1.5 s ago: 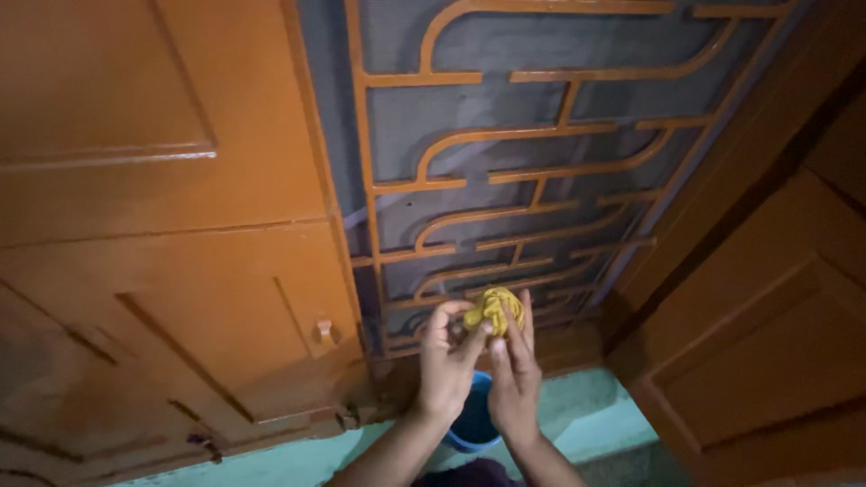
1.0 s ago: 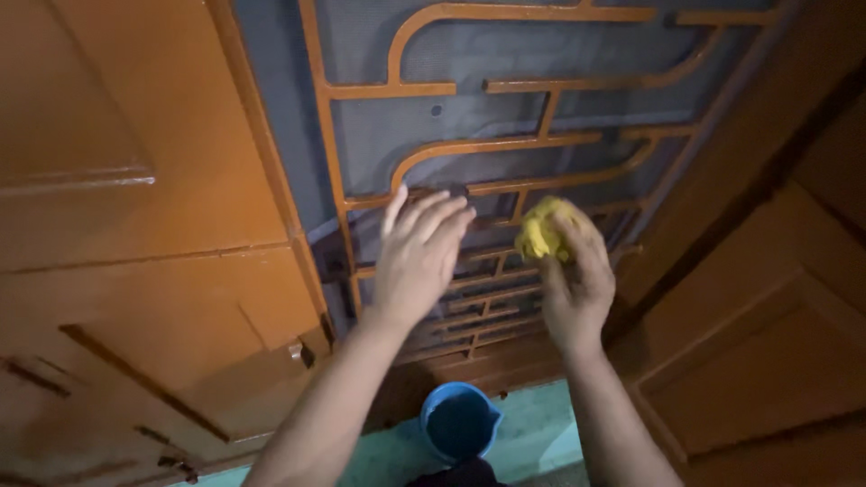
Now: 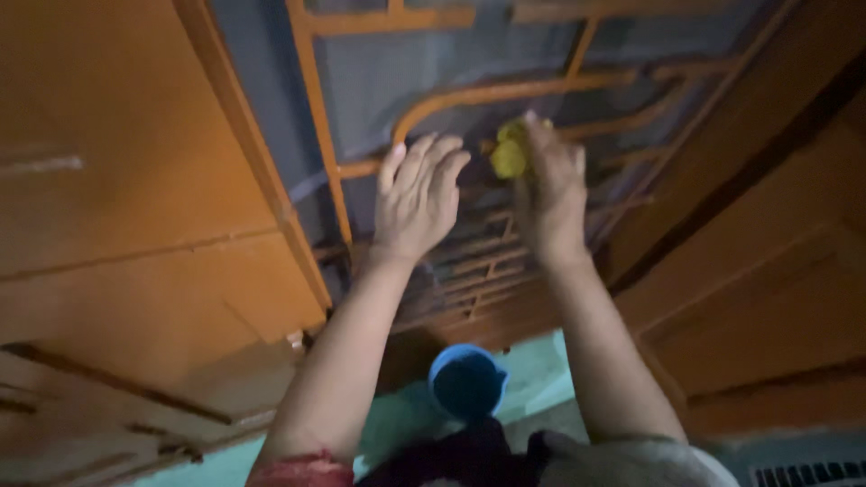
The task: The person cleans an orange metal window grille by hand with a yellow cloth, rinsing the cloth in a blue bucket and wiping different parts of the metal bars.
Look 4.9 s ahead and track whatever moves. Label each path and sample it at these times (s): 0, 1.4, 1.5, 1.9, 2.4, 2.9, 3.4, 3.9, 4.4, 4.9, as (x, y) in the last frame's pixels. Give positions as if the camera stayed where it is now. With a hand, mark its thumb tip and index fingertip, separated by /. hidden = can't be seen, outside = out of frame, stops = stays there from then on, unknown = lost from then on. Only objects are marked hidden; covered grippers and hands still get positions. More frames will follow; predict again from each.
yellow cloth: (513, 149) (498, 156) (536, 156) (498, 156) (494, 153) (475, 157) (503, 152) (514, 153) (525, 154) (534, 154)
right hand: (522, 167)/(528, 113) (517, 179)/(507, 143) (533, 152)/(532, 131) (517, 177)/(502, 143) (515, 172)/(498, 139) (487, 161)/(478, 137) (523, 168)/(506, 134) (521, 168)/(513, 138) (535, 159)/(524, 135) (534, 144)/(527, 131)

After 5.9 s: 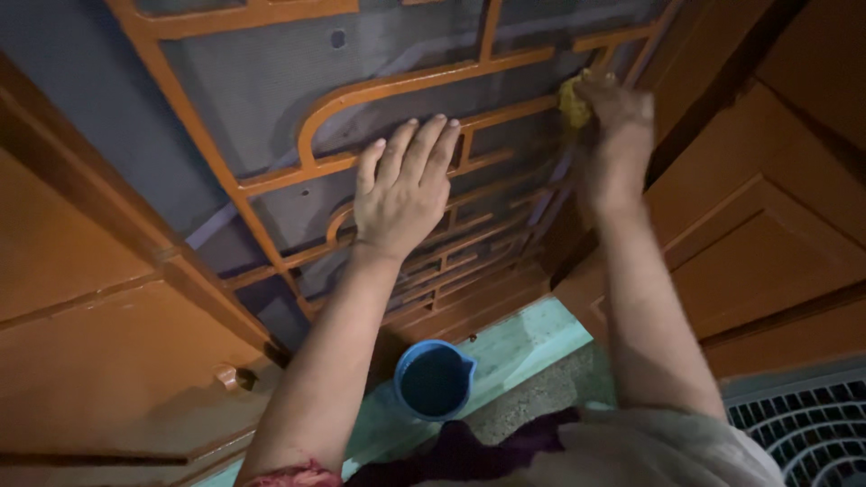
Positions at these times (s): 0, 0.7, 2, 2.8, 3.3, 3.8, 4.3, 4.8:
yellow cloth: (576, 100) (581, 88) (586, 55) (602, 44) outside outside outside (620, 109)
right hand: (586, 121)/(579, 86) (585, 98)/(589, 75) (601, 71)/(596, 37) (606, 60)/(607, 32) outside outside (695, 3)/outside (628, 115)/(627, 90)

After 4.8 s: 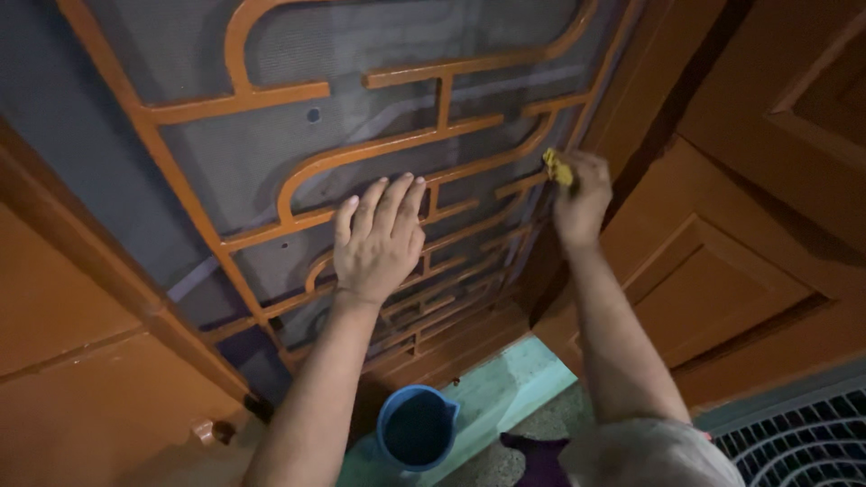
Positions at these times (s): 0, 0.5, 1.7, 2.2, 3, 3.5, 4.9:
yellow cloth: (559, 168) (549, 180) (499, 198) (452, 213) (441, 224) (434, 266) (363, 354)
left hand: (408, 212)/(415, 181) (410, 209)/(415, 180) (403, 211)/(412, 179) (398, 221)/(408, 183) (398, 221)/(409, 183) (399, 239)/(405, 199) (366, 371)/(359, 340)
right hand: (567, 172)/(561, 153) (555, 192)/(551, 167) (504, 209)/(497, 183) (459, 226)/(453, 198) (445, 232)/(431, 210) (447, 286)/(436, 248) (404, 405)/(383, 370)

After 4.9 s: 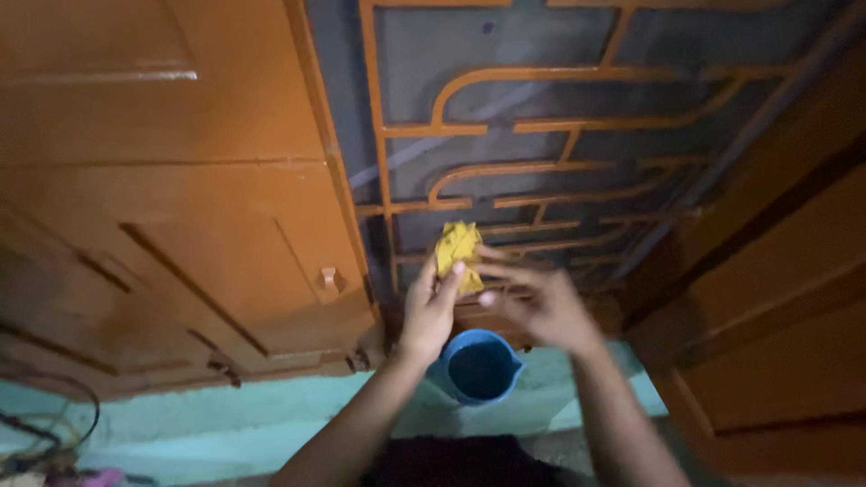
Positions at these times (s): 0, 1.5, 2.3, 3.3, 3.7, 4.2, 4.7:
yellow cloth: (459, 253) (573, 169) (548, 174) (572, 176) (483, 189) (559, 175) (469, 193)
left hand: (459, 266)/(457, 242) (574, 190)/(577, 142) (541, 190)/(549, 158) (561, 195)/(570, 162) (477, 208)/(483, 164) (550, 198)/(564, 161) (463, 211)/(463, 171)
right hand: (485, 302)/(475, 268) (573, 174)/(580, 154) (570, 181)/(580, 158) (568, 182)/(577, 159) (573, 185)/(578, 157) stops

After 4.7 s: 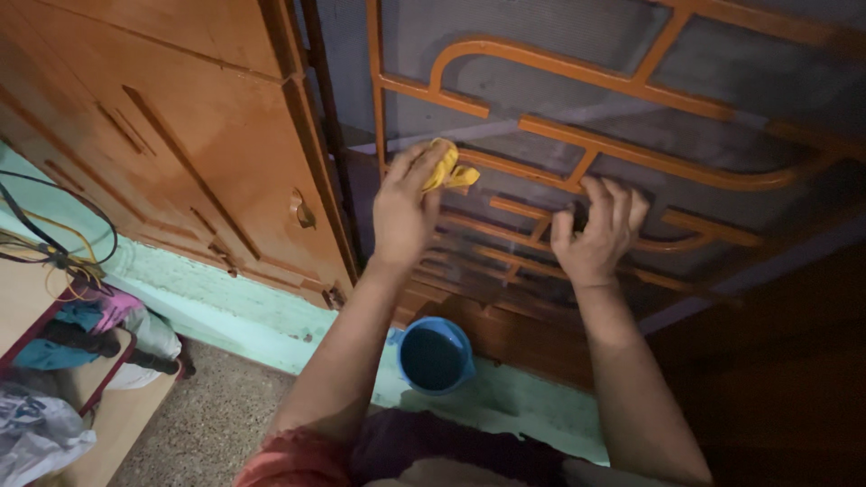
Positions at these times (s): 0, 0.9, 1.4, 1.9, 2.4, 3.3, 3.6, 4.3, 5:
yellow cloth: (447, 166) (463, 170) (457, 169) (538, 190) (454, 175) (437, 239) (432, 226) (444, 179) (444, 198)
left hand: (437, 183)/(446, 142) (445, 192)/(463, 149) (446, 193)/(454, 147) (527, 215)/(549, 172) (446, 193)/(450, 150) (422, 233)/(431, 224) (432, 240)/(435, 215) (435, 212)/(453, 188) (442, 222)/(448, 200)
right hand: (574, 207)/(586, 180) (573, 209)/(585, 179) (569, 209)/(584, 180) (569, 209)/(587, 181) (570, 212)/(584, 180) (452, 253)/(458, 229) (445, 261)/(445, 233) (489, 194)/(493, 152) (496, 191)/(495, 150)

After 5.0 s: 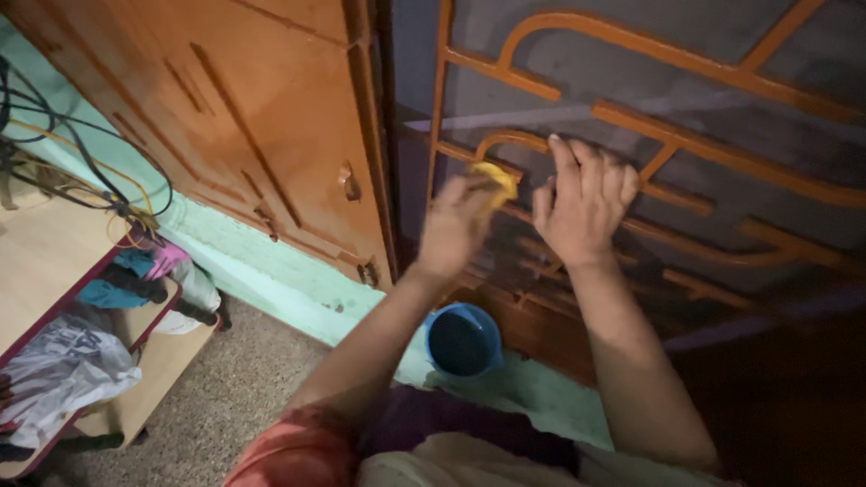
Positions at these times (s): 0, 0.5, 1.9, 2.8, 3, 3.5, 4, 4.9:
yellow cloth: (495, 183) (472, 167) (452, 166) (423, 157) (422, 161) (437, 176) (432, 167) (436, 184)
left hand: (490, 207)/(500, 185) (466, 195)/(473, 167) (447, 201)/(460, 155) (423, 197)/(416, 147) (425, 203)/(416, 162) (445, 184)/(420, 159) (446, 169)/(429, 158) (439, 183)/(427, 169)

